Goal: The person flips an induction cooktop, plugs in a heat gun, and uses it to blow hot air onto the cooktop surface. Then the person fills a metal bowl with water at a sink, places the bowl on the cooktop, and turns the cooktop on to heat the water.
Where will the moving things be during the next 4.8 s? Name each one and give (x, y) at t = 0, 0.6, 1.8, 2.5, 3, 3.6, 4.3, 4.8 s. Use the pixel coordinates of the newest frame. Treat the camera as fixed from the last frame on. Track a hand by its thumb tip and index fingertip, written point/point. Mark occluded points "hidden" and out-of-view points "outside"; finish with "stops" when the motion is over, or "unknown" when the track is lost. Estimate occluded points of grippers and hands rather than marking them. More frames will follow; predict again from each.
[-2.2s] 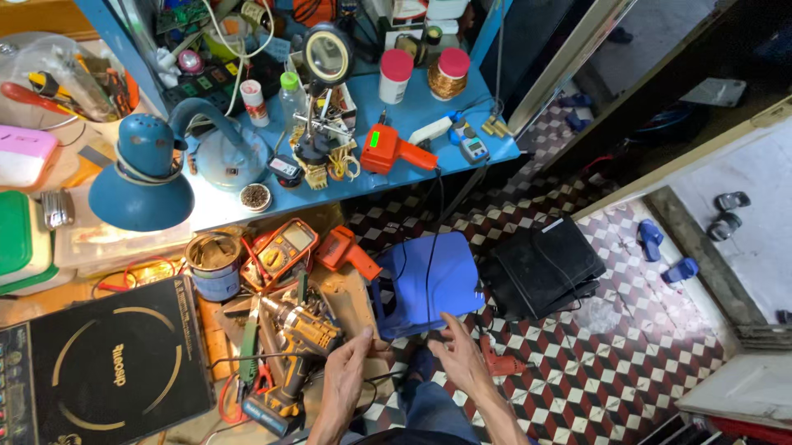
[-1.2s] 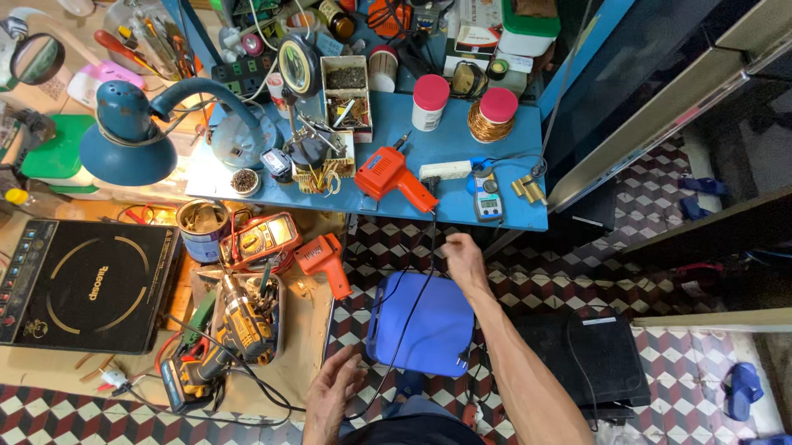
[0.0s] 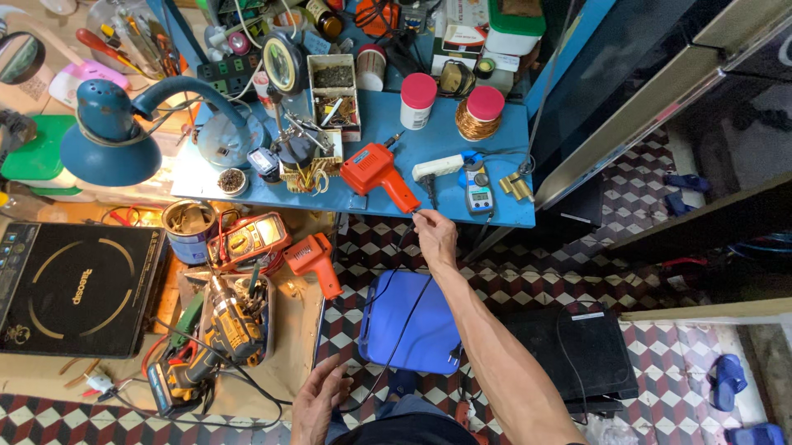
black power cord: (394, 350) (398, 350) (370, 354) (266, 374) (222, 421) (153, 398) hidden hidden
left hand: (336, 371)/(337, 359) (340, 370)/(341, 358) (316, 360)/(321, 348) (131, 369)/(147, 368) (104, 387)/(104, 381) outside/(65, 374) outside outside
right hand: (416, 216)/(416, 215) (414, 218)/(417, 214) (356, 301)/(357, 293) (284, 340)/(291, 331) (192, 358)/(205, 346) (38, 388)/(53, 363) outside outside

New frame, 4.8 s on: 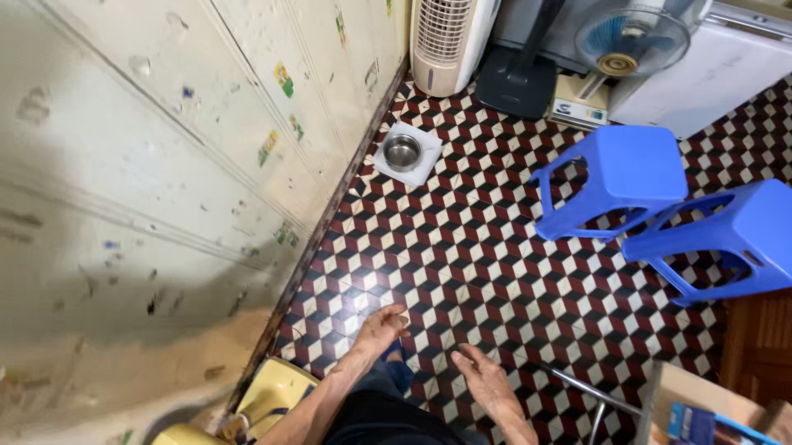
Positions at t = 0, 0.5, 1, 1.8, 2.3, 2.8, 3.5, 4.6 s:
stainless steel bowl: (401, 152) (401, 152) (401, 152) (404, 178) (461, 154) (528, 188) (679, 231) (753, 156)
left hand: (399, 323)/(402, 310) (389, 229)/(392, 229) (390, 189)/(392, 189) (393, 189)/(393, 192) (433, 154)/(430, 153) (497, 169)/(493, 173) (649, 214)/(632, 213) (729, 148)/(709, 148)
right hand: (455, 351)/(464, 348) (459, 236)/(460, 244) (442, 172)/(438, 185) (460, 236)/(455, 245) (470, 228)/(464, 241) (479, 294)/(470, 307) (715, 306)/(695, 311) outside/(771, 239)

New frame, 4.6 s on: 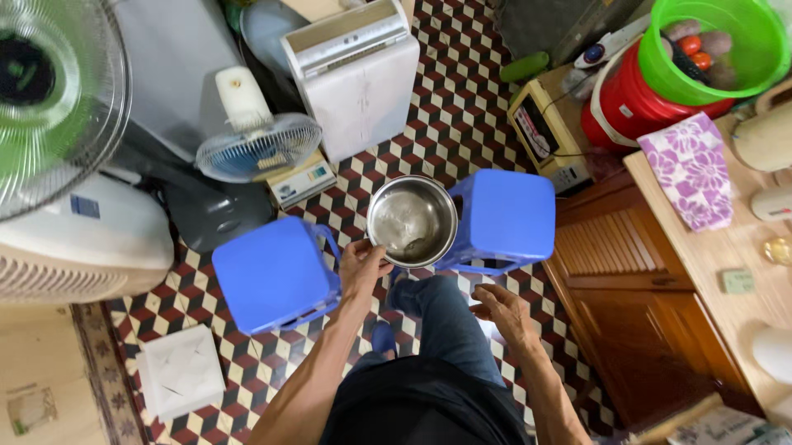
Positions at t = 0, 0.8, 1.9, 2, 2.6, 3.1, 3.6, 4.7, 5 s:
stainless steel bowl: (412, 221) (501, 32) outside outside outside outside outside outside outside
left hand: (384, 246)/(374, 243) (477, 46)/(474, 53) outside outside outside outside outside outside outside
right hand: (482, 289)/(478, 287) (550, 81)/(540, 96) outside outside outside outside outside outside outside

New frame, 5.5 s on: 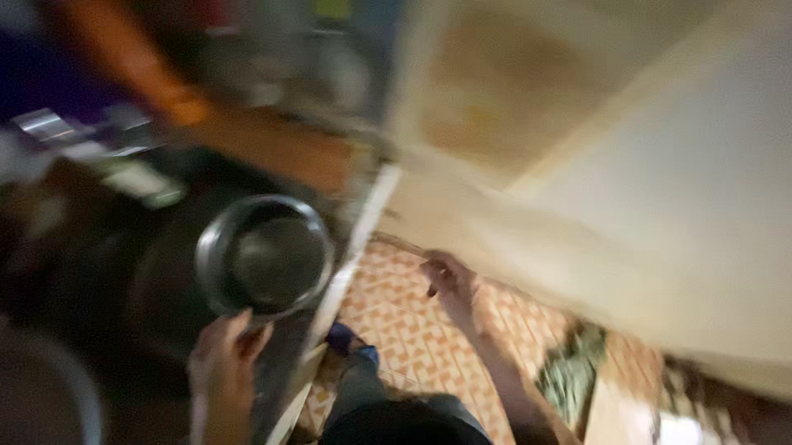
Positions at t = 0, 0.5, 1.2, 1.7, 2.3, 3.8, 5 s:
stainless steel bowl: (265, 257) (642, 387) outside outside outside hidden outside
left hand: (242, 319)/(241, 317) (543, 370)/(535, 361) outside outside outside outside outside
right hand: (427, 268)/(425, 256) outside outside outside outside outside outside

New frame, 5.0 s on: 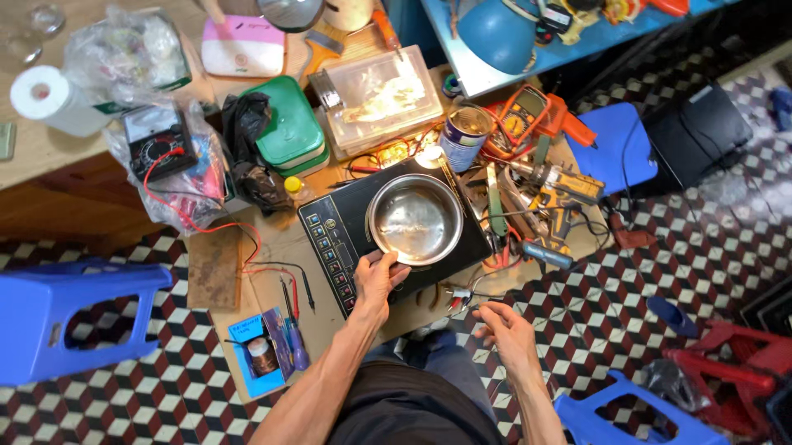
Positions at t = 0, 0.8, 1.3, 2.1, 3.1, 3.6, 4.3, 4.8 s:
left hand: (393, 254)/(388, 253) (358, 294)/(349, 290) (339, 298)/(333, 293) (340, 315)/(335, 299) (337, 309)/(333, 299) (337, 306)/(333, 295) (350, 293)/(337, 292) (348, 295)/(331, 299)
right hand: (486, 310)/(481, 306) (462, 254)/(456, 254) (443, 296)/(440, 294) (424, 322)/(422, 319) (411, 323)/(410, 318) (409, 322)/(409, 319) (408, 337)/(408, 332) (391, 327)/(392, 323)

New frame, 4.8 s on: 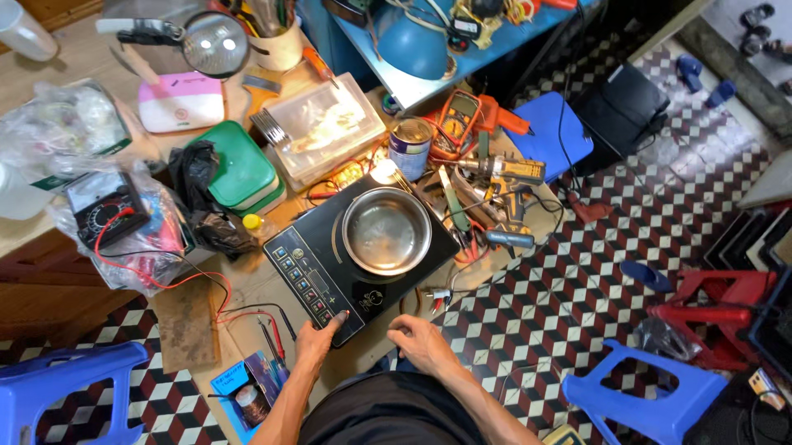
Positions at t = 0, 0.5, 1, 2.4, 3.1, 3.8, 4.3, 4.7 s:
left hand: (344, 317)/(327, 326) (340, 320)/(325, 329) (341, 321)/(327, 328) (342, 318)/(328, 329) (339, 321)/(326, 329) (411, 336)/(403, 331) (508, 212)/(500, 202) (572, 115)/(563, 107)
right hand: (392, 335)/(392, 332) (390, 337)/(390, 333) (391, 344)/(391, 340) (415, 365)/(414, 361) (440, 338)/(436, 337) (577, 262)/(568, 260) (591, 140)/(580, 142) (600, 11)/(605, 1)

